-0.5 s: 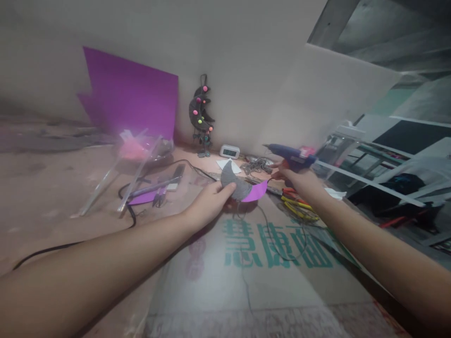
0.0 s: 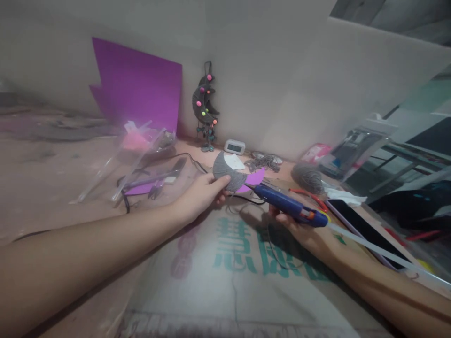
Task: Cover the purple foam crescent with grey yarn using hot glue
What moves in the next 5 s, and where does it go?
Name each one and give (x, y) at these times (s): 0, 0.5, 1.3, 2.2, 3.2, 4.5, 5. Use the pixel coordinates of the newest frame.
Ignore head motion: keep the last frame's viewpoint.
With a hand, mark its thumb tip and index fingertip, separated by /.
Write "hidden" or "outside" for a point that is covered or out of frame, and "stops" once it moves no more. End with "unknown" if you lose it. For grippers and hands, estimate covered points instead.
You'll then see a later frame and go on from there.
blue hot glue gun: (288, 205) (280, 206) (277, 207) (278, 207) (278, 205) (283, 199) (286, 193)
left hand: (232, 178)/(227, 190) (233, 181)/(230, 188) (233, 181)/(226, 188) (234, 181)/(227, 189) (233, 182)/(227, 189) (238, 184)/(229, 190) (238, 183)/(228, 190)
right hand: (272, 212)/(274, 212) (268, 212)/(272, 213) (266, 212)/(274, 216) (268, 209)/(275, 214) (267, 209)/(276, 213) (274, 202)/(283, 207) (277, 197)/(277, 197)

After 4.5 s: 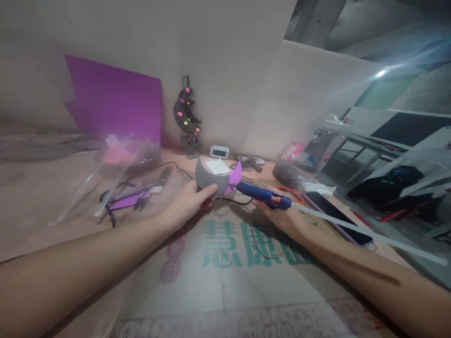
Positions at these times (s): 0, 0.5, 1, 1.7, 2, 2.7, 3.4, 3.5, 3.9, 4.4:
right hand: (254, 200)/(263, 203) (257, 194)/(258, 195) (251, 206)/(253, 205) (251, 207)/(254, 203) (250, 209)/(253, 204) (251, 205)/(254, 201) (253, 200)/(256, 198) (253, 200)/(257, 198) (256, 197)/(260, 197) (254, 197)/(255, 186)

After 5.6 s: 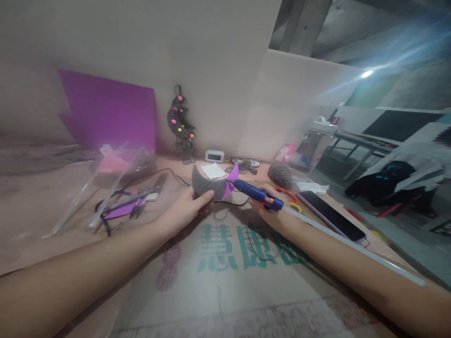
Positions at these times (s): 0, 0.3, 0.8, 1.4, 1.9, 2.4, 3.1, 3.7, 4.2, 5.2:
purple foam crescent partly wrapped in grey yarn: (216, 189) (217, 190) (213, 187) (221, 196) (222, 197) (217, 190) (213, 185) (212, 185) (213, 186) (219, 195)
blue hot glue gun: (256, 194) (256, 195) (265, 184) (255, 153) (227, 163) stops
strand of grey yarn: (248, 238) (248, 238) (248, 238) (248, 238) (248, 238) (248, 238) (217, 212) (217, 215) (214, 218) (227, 215)
left hand: (217, 192)/(209, 202) (218, 196)/(211, 204) (216, 192)/(210, 203) (219, 201)/(221, 201) (219, 201)/(220, 200) (216, 194)/(213, 200) (214, 190)/(209, 200) (212, 189)/(212, 196) (216, 189)/(216, 193) (217, 198)/(209, 174)
right hand: (249, 200)/(252, 195) (249, 200)/(253, 198) (259, 189)/(255, 192) (255, 161)/(256, 166) (228, 170)/(232, 172) unknown

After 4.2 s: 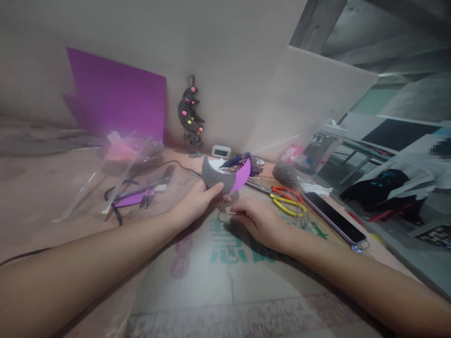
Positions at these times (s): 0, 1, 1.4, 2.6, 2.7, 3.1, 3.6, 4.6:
purple foam crescent partly wrapped in grey yarn: (226, 181) (231, 190) (231, 188) (232, 189) (233, 189) (232, 189) (234, 191) (238, 193)
strand of grey yarn: (230, 212) (243, 210) (247, 209) (249, 211) (249, 211) (248, 211) (263, 216) (260, 198)
left hand: (230, 184)/(228, 189) (230, 193)/(220, 169) (230, 189)/(226, 190) (230, 201)/(225, 196) (230, 201)/(225, 196) (230, 202)/(226, 196) (231, 204)/(228, 200) (235, 208)/(227, 203)
right hand: (235, 212)/(231, 215) (248, 206)/(253, 200) (255, 198)/(257, 198) (261, 198)/(258, 201) (261, 198)/(259, 202) (260, 199)/(259, 203) (266, 222)/(268, 211) (275, 191)/(277, 196)

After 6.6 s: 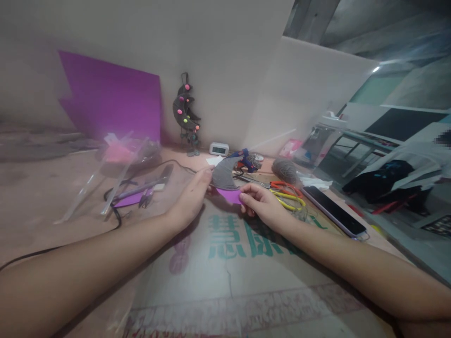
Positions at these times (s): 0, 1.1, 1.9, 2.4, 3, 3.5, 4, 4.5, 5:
purple foam crescent partly wrapped in grey yarn: (224, 180) (224, 180) (229, 187) (230, 189) (237, 188) stops
left hand: (210, 170)/(219, 169) (227, 188)/(228, 188) (231, 195)/(233, 192) (230, 198)/(233, 194) (222, 183)/(226, 193) (226, 186)/(229, 184) (227, 195)/(235, 185) stops
right hand: (238, 195)/(239, 196) (235, 200)/(236, 201) (237, 198)/(235, 199) (239, 194)/(238, 198) (242, 191)/(247, 200) stops

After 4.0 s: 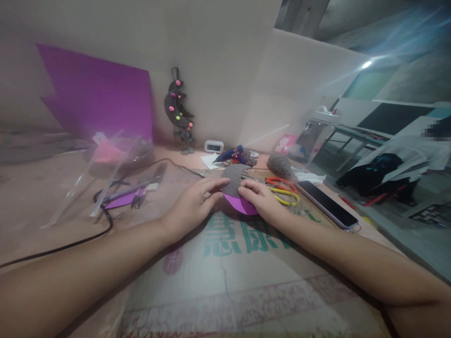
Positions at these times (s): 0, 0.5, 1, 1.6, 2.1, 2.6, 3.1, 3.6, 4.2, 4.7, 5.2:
left hand: (222, 193)/(230, 182) (221, 193)/(231, 185) (220, 192)/(231, 184) (222, 193)/(230, 186) (223, 194)/(229, 179) (228, 196)/(227, 200) (229, 194)/(227, 199) (228, 193)/(228, 200) (227, 192)/(229, 199) (228, 192)/(226, 199) (228, 192)/(223, 202)

